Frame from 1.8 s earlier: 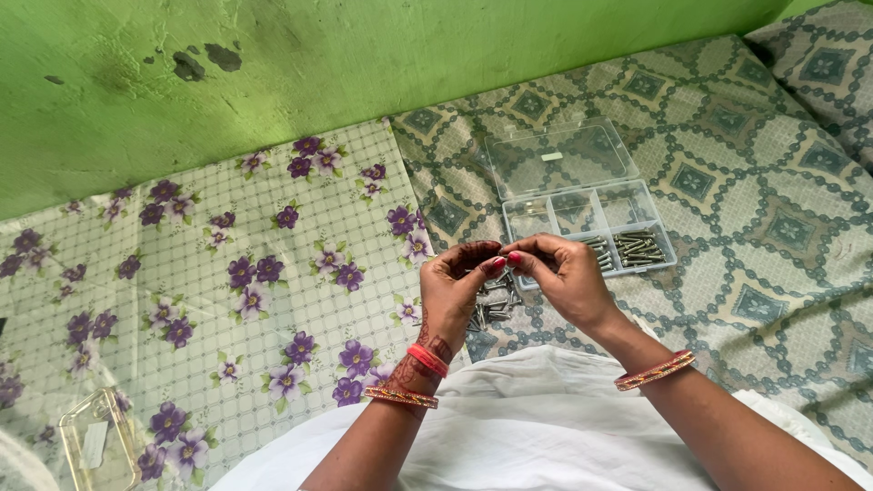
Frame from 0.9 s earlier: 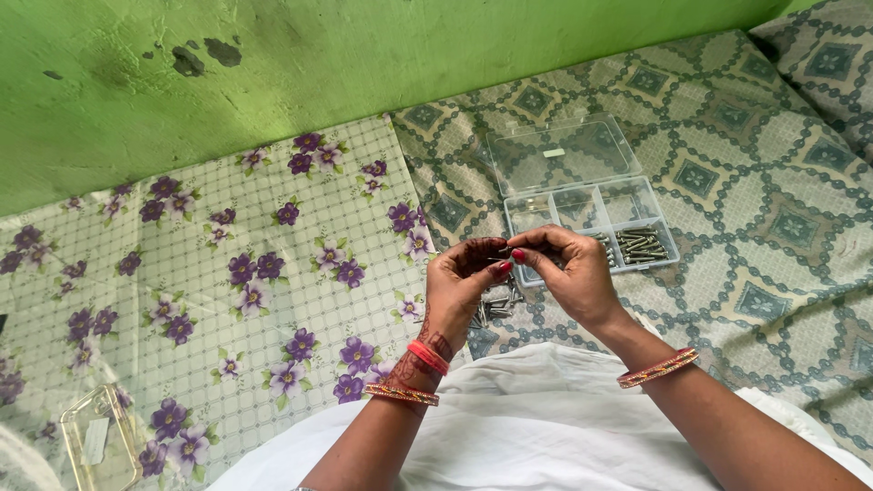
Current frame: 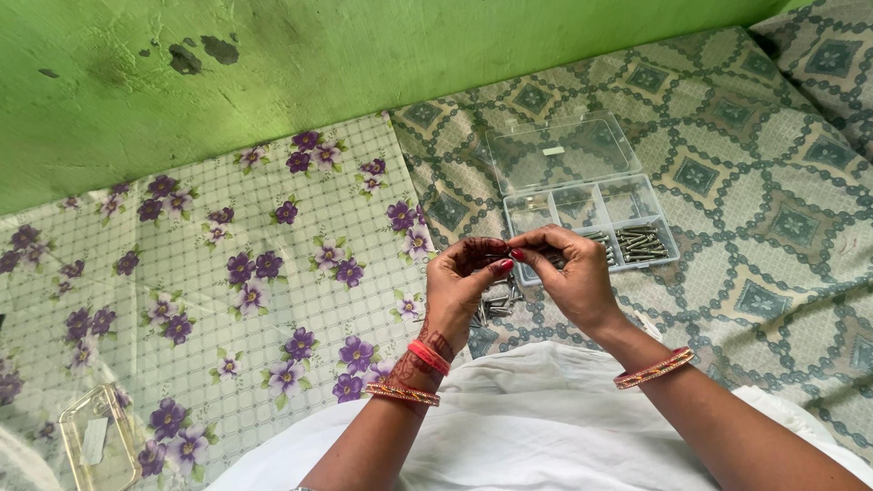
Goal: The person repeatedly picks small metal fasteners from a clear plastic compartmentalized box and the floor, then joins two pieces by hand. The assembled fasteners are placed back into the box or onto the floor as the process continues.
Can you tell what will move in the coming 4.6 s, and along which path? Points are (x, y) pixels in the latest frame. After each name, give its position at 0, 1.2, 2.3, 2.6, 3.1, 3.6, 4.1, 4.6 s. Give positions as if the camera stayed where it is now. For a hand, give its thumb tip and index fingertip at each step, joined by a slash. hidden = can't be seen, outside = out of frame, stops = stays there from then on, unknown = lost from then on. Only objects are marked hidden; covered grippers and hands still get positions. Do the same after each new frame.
small metal bolt with nut: (509, 252) (508, 253) (528, 242) (516, 249) (504, 256) (501, 255) (508, 253) (509, 251)
left hand: (507, 263)/(502, 246) (497, 252)/(502, 251) (521, 243)/(522, 234) (506, 246)/(509, 243) (495, 259)/(497, 250) (492, 260)/(496, 250) (497, 256)/(498, 243) (501, 250)/(503, 244)
right hand: (520, 253)/(511, 244) (517, 256)/(508, 247) (538, 243)/(531, 231) (526, 253)/(521, 242) (513, 263)/(507, 250) (512, 262)/(506, 255) (520, 258)/(514, 248) (519, 259)/(515, 250)

